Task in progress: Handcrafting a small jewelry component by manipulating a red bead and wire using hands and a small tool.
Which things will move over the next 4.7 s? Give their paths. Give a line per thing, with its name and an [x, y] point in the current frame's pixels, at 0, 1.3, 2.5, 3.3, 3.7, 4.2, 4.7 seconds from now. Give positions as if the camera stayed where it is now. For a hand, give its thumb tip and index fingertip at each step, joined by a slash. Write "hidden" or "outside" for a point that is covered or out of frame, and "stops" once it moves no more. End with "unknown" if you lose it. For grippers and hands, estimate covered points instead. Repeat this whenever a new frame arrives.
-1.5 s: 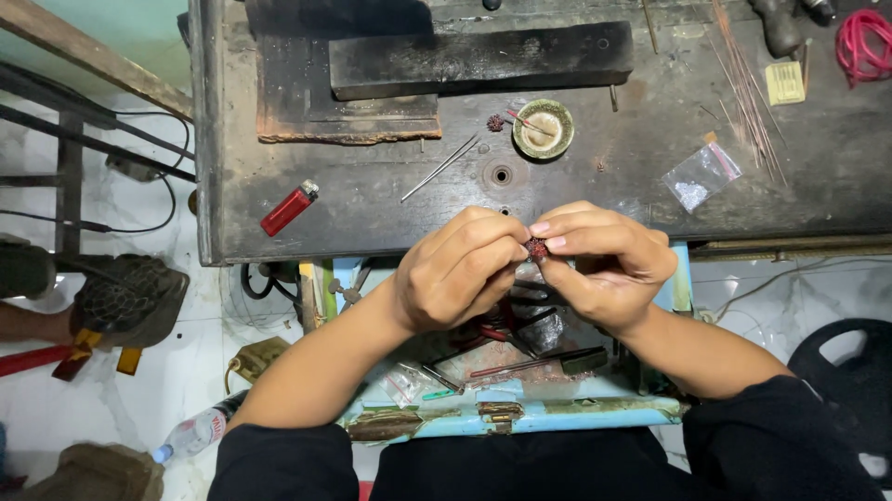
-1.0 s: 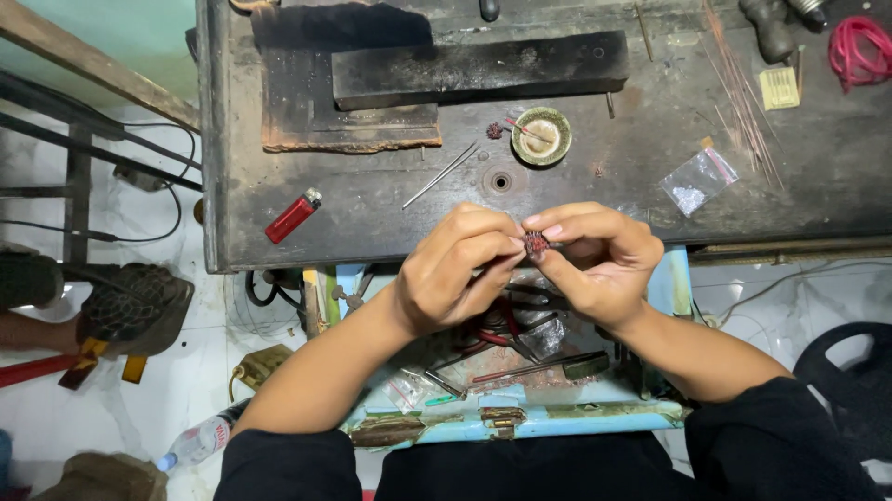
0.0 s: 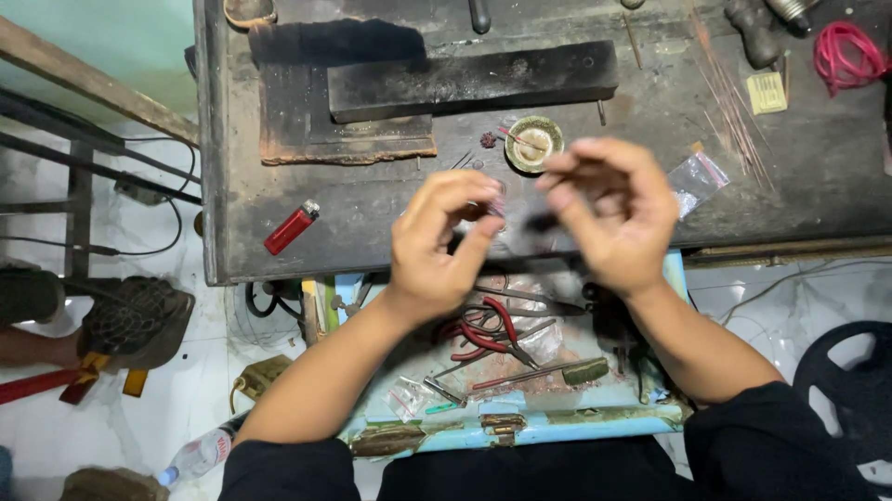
red beaded wire jewelry piece: [496, 207] [470, 164] [499, 219] [498, 212] stops
left hand: [496, 217]/[491, 196] [471, 175]/[466, 151] [482, 214]/[511, 201] [477, 208]/[505, 198] [478, 209]/[503, 194] stops
right hand: [547, 188]/[574, 148] [600, 176]/[595, 166] [539, 230]/[544, 225] [545, 253]/[554, 232] [547, 257]/[558, 231] [544, 262]/[547, 257] [552, 256]/[558, 235]

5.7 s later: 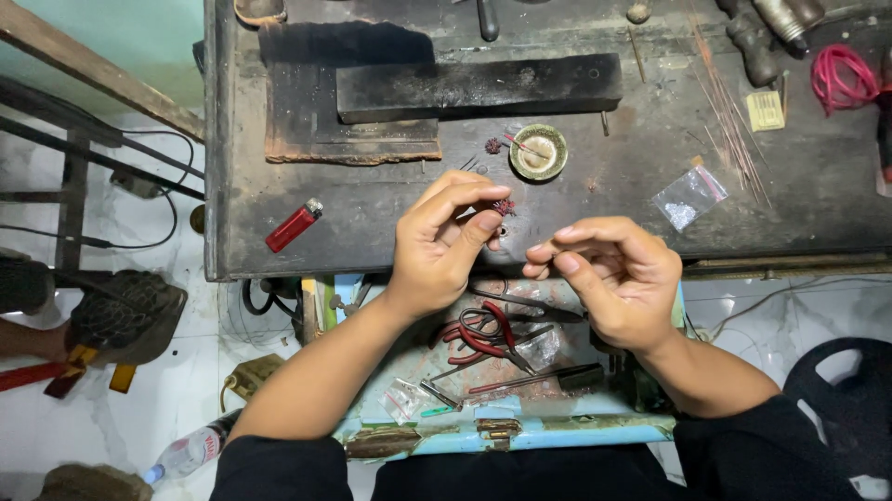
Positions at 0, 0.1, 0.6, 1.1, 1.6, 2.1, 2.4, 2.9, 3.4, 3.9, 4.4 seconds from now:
red beaded wire jewelry piece: [503, 207] [503, 207] [503, 205] [505, 206] [504, 207] [503, 206] [503, 206] [504, 212] [520, 233] [526, 238] [527, 241]
left hand: [494, 211]/[505, 190] [492, 212]/[504, 191] [493, 211]/[505, 190] [496, 212]/[504, 192] [497, 213]/[503, 192] [495, 213]/[501, 190] [495, 213]/[501, 192] [500, 221]/[498, 196] [517, 243]/[517, 216] [523, 252]/[524, 223] [524, 254]/[523, 227]

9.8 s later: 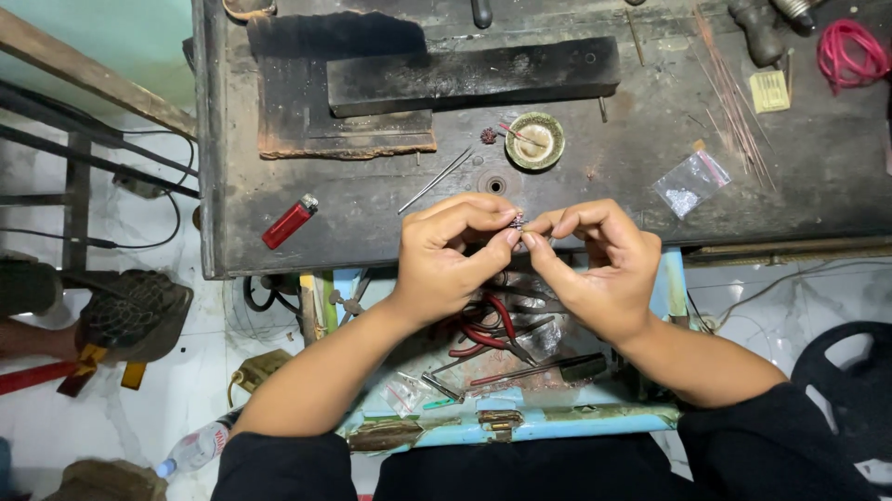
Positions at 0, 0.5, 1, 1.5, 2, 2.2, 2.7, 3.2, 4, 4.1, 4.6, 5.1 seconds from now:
red beaded wire jewelry piece: [517, 223] [516, 220] [520, 223] [518, 222] [517, 222] [518, 220] [512, 217] [484, 187] [496, 215] [496, 215] [490, 205] [485, 197]
left hand: [516, 232]/[513, 221] [517, 230]/[509, 223] [518, 230]/[515, 225] [517, 231]/[512, 224] [516, 231]/[511, 221] [516, 231]/[513, 221] [514, 226]/[508, 217] [482, 196]/[479, 188] [497, 224]/[490, 211] [497, 224]/[490, 212] [488, 213]/[482, 202] [484, 208]/[478, 198]
right hand: [528, 233]/[560, 238] [527, 234]/[555, 237] [531, 230]/[565, 238] [527, 232]/[562, 239] [528, 231]/[560, 241] [527, 228]/[559, 238] [524, 226]/[557, 231] [546, 210]/[540, 196] [526, 236]/[528, 225] [525, 235]/[528, 227] [518, 236]/[521, 229] [520, 250]/[524, 243]

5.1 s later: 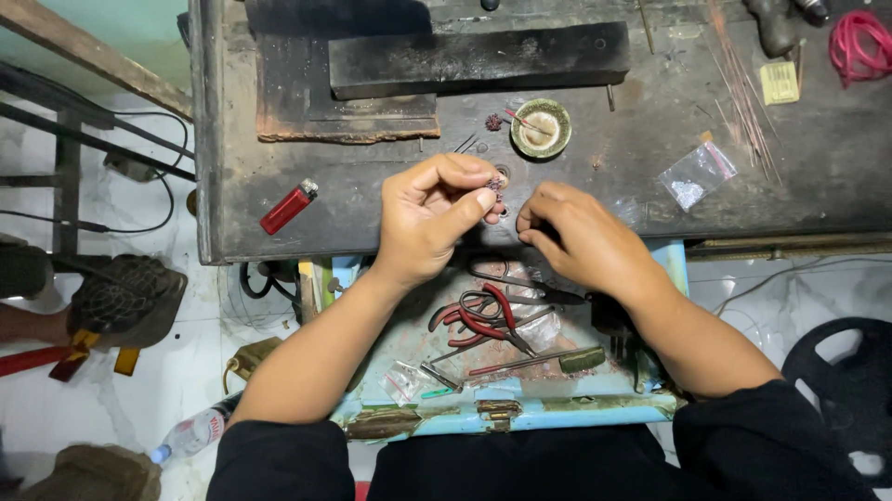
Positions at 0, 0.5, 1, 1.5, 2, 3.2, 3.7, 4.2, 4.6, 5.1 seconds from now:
red beaded wire jewelry piece: [493, 185] [496, 185] [500, 195] [516, 221] [523, 232] [528, 244] [529, 245] [529, 246] [522, 238] [506, 227]
left hand: [492, 197]/[486, 186] [495, 197]/[489, 186] [495, 199]/[487, 191] [520, 229]/[509, 220] [526, 239]/[516, 232] [530, 250]/[522, 242] [527, 253]/[522, 245] [525, 253]/[520, 245] [520, 245]/[517, 237] [505, 239]/[497, 229]
right hand: [525, 241]/[529, 233] [522, 242]/[524, 233] [523, 229]/[528, 223] [550, 226]/[546, 226] [544, 240]/[550, 240] [543, 252]/[566, 257] [543, 256]/[574, 253] [540, 261]/[576, 253] [547, 250]/[582, 255] [537, 237]/[564, 250]

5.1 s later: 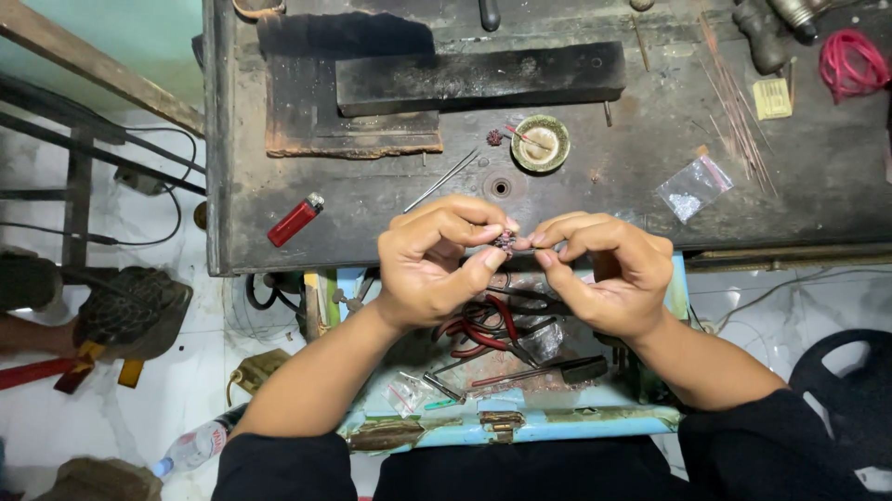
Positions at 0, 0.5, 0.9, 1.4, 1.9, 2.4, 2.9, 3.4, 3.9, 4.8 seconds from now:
red beaded wire jewelry piece: [505, 239] [510, 245] [506, 227] [504, 218] [505, 218] [512, 235] [528, 257] stops
left hand: [503, 251]/[496, 241] [506, 254]/[501, 241] [498, 238]/[493, 224] [496, 226]/[495, 218] [498, 226]/[495, 217] [513, 247]/[504, 233] [529, 263]/[524, 253] stops
right hand: [535, 248]/[561, 261] [528, 257]/[552, 268] [536, 238]/[545, 241] [536, 230]/[540, 237] [536, 227]/[540, 234] [549, 242]/[549, 247] [543, 268]/[551, 273] [541, 267]/[551, 274] [539, 268]/[554, 274] [545, 267]/[560, 261]

